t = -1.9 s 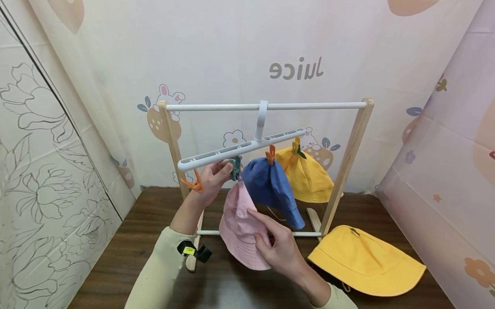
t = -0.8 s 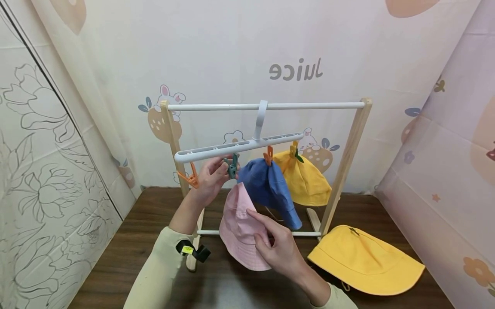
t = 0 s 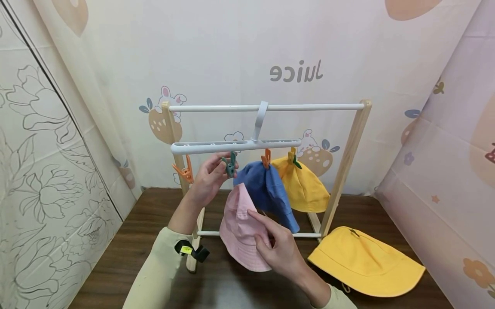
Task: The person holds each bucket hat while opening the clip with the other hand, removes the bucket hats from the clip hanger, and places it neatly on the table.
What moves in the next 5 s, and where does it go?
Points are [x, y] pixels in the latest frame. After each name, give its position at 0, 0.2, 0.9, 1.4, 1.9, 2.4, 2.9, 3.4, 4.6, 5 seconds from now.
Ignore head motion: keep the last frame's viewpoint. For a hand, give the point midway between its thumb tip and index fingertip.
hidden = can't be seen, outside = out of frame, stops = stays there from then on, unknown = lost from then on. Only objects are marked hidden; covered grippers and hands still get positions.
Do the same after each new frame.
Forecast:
pink bucket hat: [243, 229] [243, 229] [243, 230] [244, 229] [245, 230] [246, 232] [246, 234] [247, 237] [250, 249] [251, 251]
green clip: [230, 166] [230, 165] [228, 161] [226, 157] [225, 155] [225, 155] [224, 154] [225, 155] [227, 159] [230, 161]
left hand: [236, 159] [235, 158] [233, 153] [232, 149] [231, 145] [231, 147] [231, 154] [232, 157] [236, 168] [236, 170]
right hand: [260, 226] [260, 227] [260, 227] [260, 227] [262, 227] [262, 229] [264, 231] [266, 234] [269, 245] [270, 248]

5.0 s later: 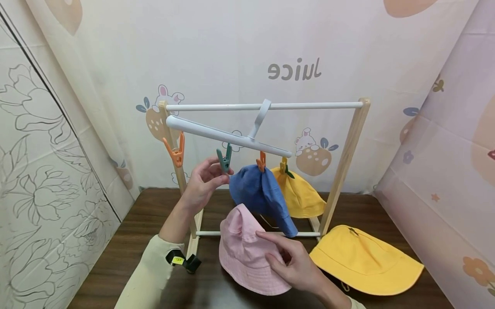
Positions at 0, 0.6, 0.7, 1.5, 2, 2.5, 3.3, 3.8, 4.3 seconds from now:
pink bucket hat: [249, 251] [253, 257] [254, 258] [262, 266] [267, 270] [273, 272] [277, 268] [279, 269] [282, 271]
left hand: [234, 170] [228, 175] [228, 175] [224, 177] [224, 177] [224, 177] [222, 177] stops
right hand: [269, 249] [276, 253] [277, 255] [286, 261] [291, 263] [297, 264] [304, 256] [306, 256] [310, 255]

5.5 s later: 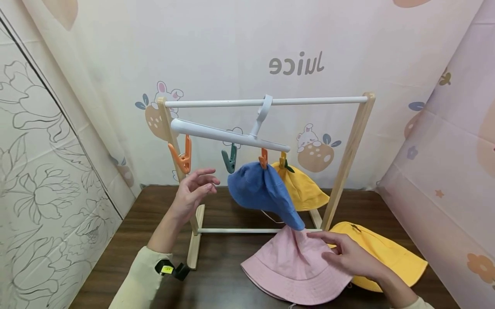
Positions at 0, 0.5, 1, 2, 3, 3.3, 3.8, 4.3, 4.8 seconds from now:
left hand: [219, 179] [219, 180] [221, 182] [223, 190] [222, 194] [222, 194] [224, 192] [227, 191] [230, 190]
right hand: [323, 246] [328, 245] [330, 246] [336, 242] [333, 227] [332, 223] [329, 215] [326, 203] [320, 197]

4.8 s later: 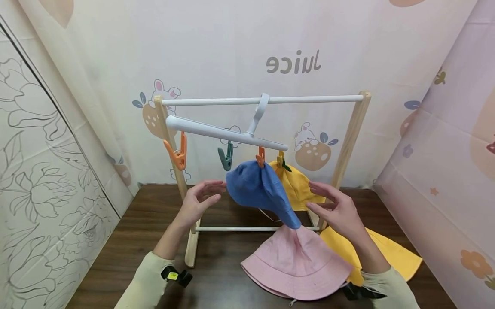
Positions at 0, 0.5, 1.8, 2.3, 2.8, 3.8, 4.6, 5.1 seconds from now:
left hand: [228, 189] [229, 185] [240, 177] [242, 172] [245, 169] [253, 169] stops
right hand: [317, 195] [311, 188] [291, 173] [287, 170] [280, 168] [271, 161] [266, 160] [265, 157]

